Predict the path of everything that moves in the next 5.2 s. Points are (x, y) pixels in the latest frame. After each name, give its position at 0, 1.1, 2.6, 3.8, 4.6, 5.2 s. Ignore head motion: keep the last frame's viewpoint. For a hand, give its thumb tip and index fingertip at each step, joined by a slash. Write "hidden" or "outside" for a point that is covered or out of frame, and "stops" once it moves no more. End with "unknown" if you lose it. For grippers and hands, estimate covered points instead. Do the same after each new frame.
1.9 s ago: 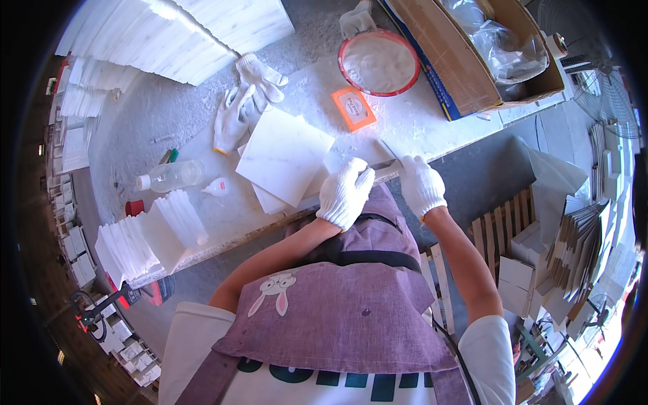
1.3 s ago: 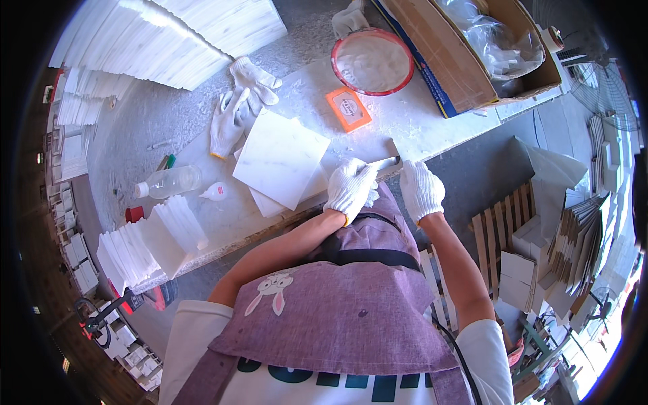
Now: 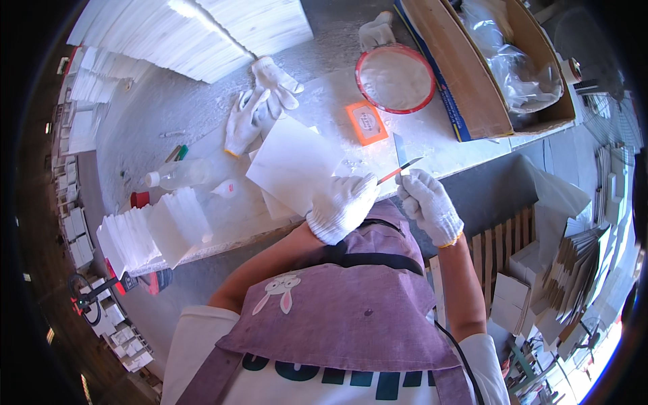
long metal scraper blade: (399, 170) (387, 172) (341, 153) (330, 149) (320, 147) (310, 142)
metal spatula blade for filler powder: (400, 151) (421, 100) stops
left hand: (372, 184)/(370, 175) (369, 208)/(369, 208) (315, 220)/(314, 201) stops
right hand: (409, 176)/(400, 181) (379, 188)/(366, 182) (361, 161)/(354, 147) (354, 160)/(338, 145) (342, 139)/(327, 131) (333, 133)/(315, 129)

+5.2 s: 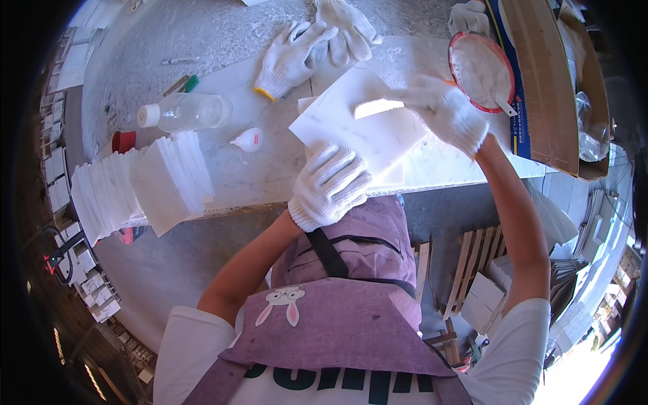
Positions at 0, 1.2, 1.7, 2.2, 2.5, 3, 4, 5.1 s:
long metal scraper blade: (378, 106) (394, 135) (396, 118) (387, 140) (377, 192) hidden (440, 238) hidden
left hand: (360, 196)/(367, 178) (360, 197)/(367, 179) (360, 196)/(364, 179) (361, 195)/(364, 178) (357, 195)/(353, 172) (356, 232)/(360, 225) (321, 250)/(321, 240) (283, 264)/(279, 263)
right hand: (409, 104)/(389, 93) (426, 121)/(403, 113) (434, 133)/(414, 113) (426, 157)/(411, 132) (406, 212)/(396, 189) (365, 248)/(372, 209) (430, 250)/(429, 245) (410, 254)/(409, 257)

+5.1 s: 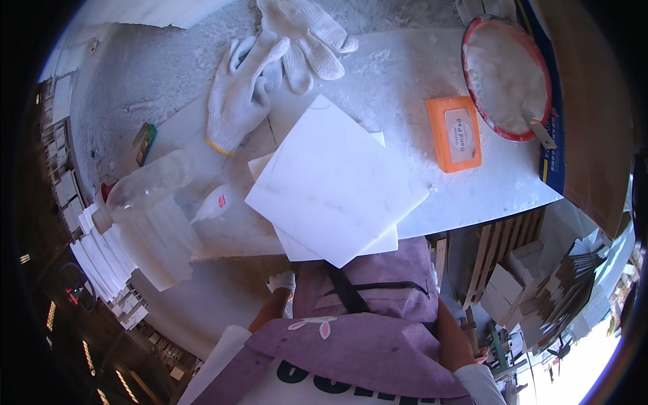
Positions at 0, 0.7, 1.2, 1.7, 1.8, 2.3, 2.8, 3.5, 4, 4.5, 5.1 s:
long metal scraper blade: hidden hidden (463, 245) (383, 225) (380, 218) (448, 219) (477, 187) (514, 138) (493, 96) (504, 123) (440, 180)
square white marble tile: (333, 182) (333, 182) (333, 182) (336, 158) (339, 164) (332, 196) (336, 200) stops
left hand: (295, 279)/(291, 278) (301, 246)/(295, 242) (316, 273)/(304, 259) (287, 198)/(259, 171) (294, 207)/(266, 185) (393, 270)/(394, 246) (392, 304)/(388, 291) (234, 233)/(217, 223) (235, 203)/(201, 209) (232, 197)/(196, 202) (227, 191)/(218, 185)
right hand: (424, 262)/(424, 264) (447, 240)/(447, 241) (464, 252)/(461, 245) (405, 239)/(404, 224) (399, 235)/(399, 222) (435, 233)/(431, 222) (399, 282)/(398, 278) (527, 172)/(531, 147) (516, 113)/(513, 98) (525, 152)/(521, 131) (463, 204)/(463, 180)

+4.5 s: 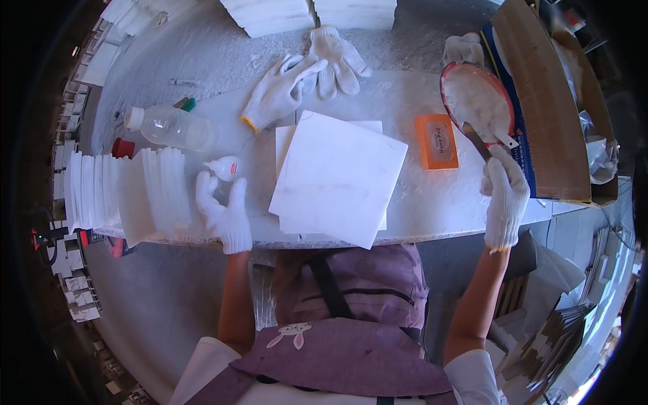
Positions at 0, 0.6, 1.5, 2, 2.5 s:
long metal scraper blade: (477, 142) (426, 183) (438, 185) (443, 190) (437, 189)
small white glue bottle with red label: (224, 168) (227, 169) (231, 166) (236, 166) (238, 167)
left hand: (239, 182)/(205, 175) (237, 172)/(232, 164) (241, 170)/(236, 165) (244, 173)/(240, 167) (247, 179)/(237, 170)
right hand: (496, 160)/(492, 148) (446, 201)/(445, 186) (457, 207)/(456, 192) (460, 212)/(459, 196) (454, 209)/(454, 194)

